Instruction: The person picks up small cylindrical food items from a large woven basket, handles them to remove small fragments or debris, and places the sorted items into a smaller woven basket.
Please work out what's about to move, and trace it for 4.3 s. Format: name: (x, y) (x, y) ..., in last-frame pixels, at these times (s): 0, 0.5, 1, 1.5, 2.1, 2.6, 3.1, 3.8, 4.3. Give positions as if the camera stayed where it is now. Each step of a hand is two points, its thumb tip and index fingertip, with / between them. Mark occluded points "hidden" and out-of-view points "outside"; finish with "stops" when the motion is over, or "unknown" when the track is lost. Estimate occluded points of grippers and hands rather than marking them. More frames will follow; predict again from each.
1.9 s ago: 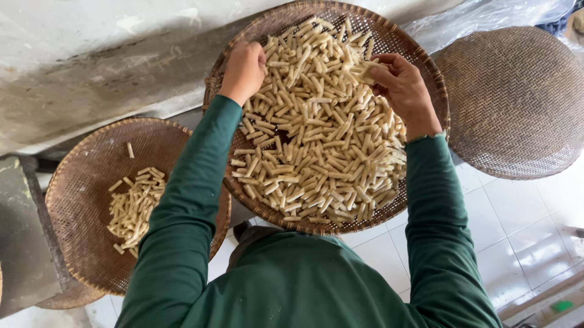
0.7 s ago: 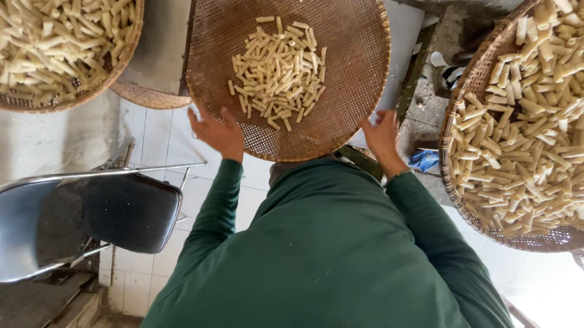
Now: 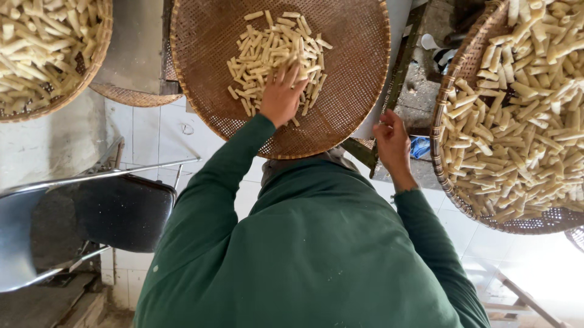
handful of pale food sticks: hidden hidden hidden hidden outside outside (569, 183) outside outside
left hand: (298, 92)/(301, 77) (291, 106)/(287, 89) (398, 103)/(405, 92) (495, 133)/(521, 122) (547, 178)/(543, 168) (565, 161)/(558, 161) (531, 173)/(534, 164) (562, 145)/(572, 148) (537, 147)/(547, 147)
right hand: (374, 126)/(387, 110) (404, 195)/(410, 170) (557, 186)/(572, 178) (557, 153)/(569, 140) outside (542, 193)/(553, 182) (569, 181)/(578, 181) outside outside

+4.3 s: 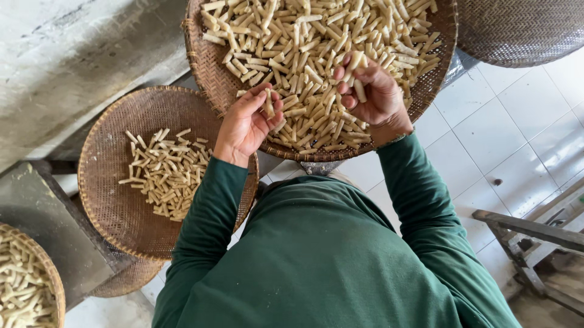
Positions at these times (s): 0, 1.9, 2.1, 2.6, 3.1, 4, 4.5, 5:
handful of pale food sticks: (355, 71) (156, 185) (149, 191) hidden hidden hidden hidden hidden
handful of pale food sticks: hidden hidden hidden hidden hidden hidden (301, 71) (285, 77)
left hand: (262, 93)/(268, 86) (143, 180)/(152, 175) (138, 183)/(147, 177) (193, 139)/(183, 130) (308, 84)/(313, 71) (322, 79)/(312, 66) (296, 70)/(305, 64) (275, 61)/(290, 66)
right hand: (361, 69)/(347, 63) (155, 200)/(149, 177) (156, 207)/(138, 187) (334, 91)/(332, 75) (346, 86)/(356, 77) (364, 79)/(369, 75) (371, 101)/(382, 102) (351, 95)/(350, 102)

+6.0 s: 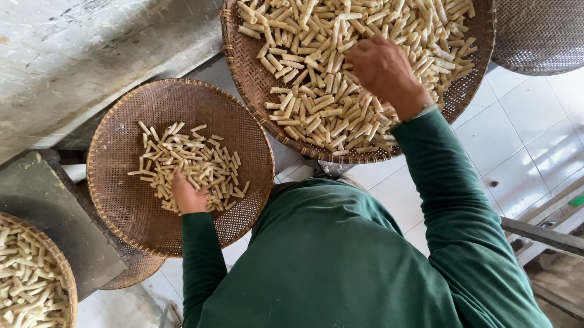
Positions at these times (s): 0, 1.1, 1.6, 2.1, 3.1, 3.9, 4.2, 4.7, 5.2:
handful of pale food sticks: hidden (308, 61) (264, 92) (193, 152) hidden hidden hidden hidden hidden
left hand: (186, 171)/(184, 167) (303, 52)/(307, 45) (248, 75)/(267, 68) (168, 135)/(182, 134) (257, 106)/(269, 90) (185, 193)/(187, 189) (192, 177)/(195, 175) (347, 122)/(348, 102) (349, 108)/(357, 95)
right hand: (350, 59)/(350, 61) (336, 25)/(344, 10) (326, 31)/(322, 24) (284, 82)/(285, 63) (301, 92)/(296, 84) (256, 39)/(249, 7) (263, 28)/(265, 23) (438, 54)/(444, 41) (438, 65)/(446, 55)

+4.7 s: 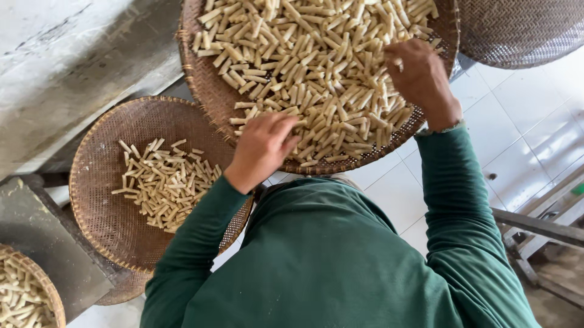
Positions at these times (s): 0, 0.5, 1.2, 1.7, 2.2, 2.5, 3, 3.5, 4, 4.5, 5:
handful of pale food sticks: (398, 64) (395, 66) (246, 121) (165, 191) hidden hidden hidden hidden hidden hidden hidden
handful of pale food sticks: hidden hidden hidden hidden hidden hidden hidden (414, 60) (431, 64) (421, 73) (231, 103)
left hand: (297, 139)/(294, 119) (303, 123)/(307, 109) (221, 97)/(249, 99) (149, 183)/(157, 181) (190, 156)/(165, 145) (267, 142)/(252, 126) (333, 138)/(345, 125) (319, 102)/(324, 93) (365, 52)/(360, 40) (346, 50)/(357, 45) (204, 83)/(218, 84)
right hand: (383, 63)/(387, 49) (384, 74)/(390, 63) (291, 118)/(290, 90) (373, 107)/(378, 96) (362, 104)/(364, 92) (371, 86)/(353, 85) (372, 101)/(368, 93) (400, 68)/(408, 59) (417, 72)/(419, 65) (431, 58)/(416, 55) (273, 116)/(279, 84)

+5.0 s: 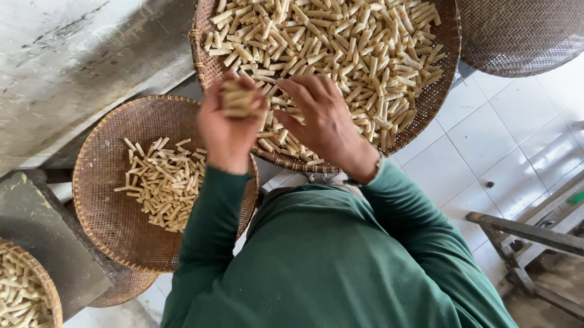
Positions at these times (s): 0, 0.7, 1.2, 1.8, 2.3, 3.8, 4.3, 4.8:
handful of pale food sticks: hidden hidden (417, 70) (418, 66) (276, 109) hidden hidden hidden
handful of pale food sticks: hidden hidden hidden hidden hidden (415, 92) (376, 107) (293, 103)
left hand: (214, 79)/(227, 80) (173, 143)/(159, 138) (291, 128)/(285, 105) (273, 102)/(275, 95) (258, 84)/(283, 83) (280, 122)/(285, 108) (293, 107)/(295, 93) (269, 95)/(289, 90)
right hand: (278, 112)/(286, 82) (422, 67)/(433, 49) (406, 75)/(416, 67) (411, 70)/(412, 59) (303, 102)/(289, 84) (398, 103)/(399, 94) (369, 108)/(378, 104) (300, 113)/(302, 98)

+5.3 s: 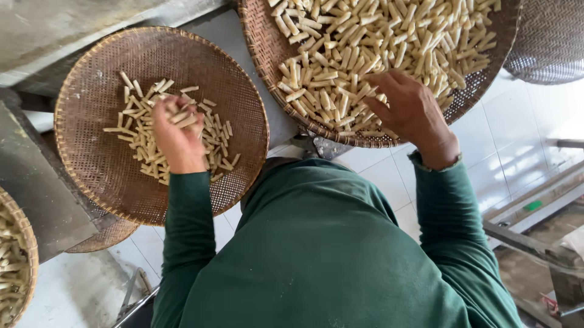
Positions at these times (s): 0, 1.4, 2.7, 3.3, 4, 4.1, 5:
left hand: (159, 105)/(172, 105) (297, 84)/(305, 72) (299, 107)/(295, 108) (298, 94)/(298, 85) (301, 84)/(304, 75) (299, 81)/(303, 72) (243, 123)/(258, 120)
right hand: (362, 100)/(363, 81) (361, 80)/(355, 71) (342, 131)/(339, 115) (337, 112)/(328, 107) (428, 79)/(418, 81) (403, 88)/(404, 85) (253, 146)/(248, 136)

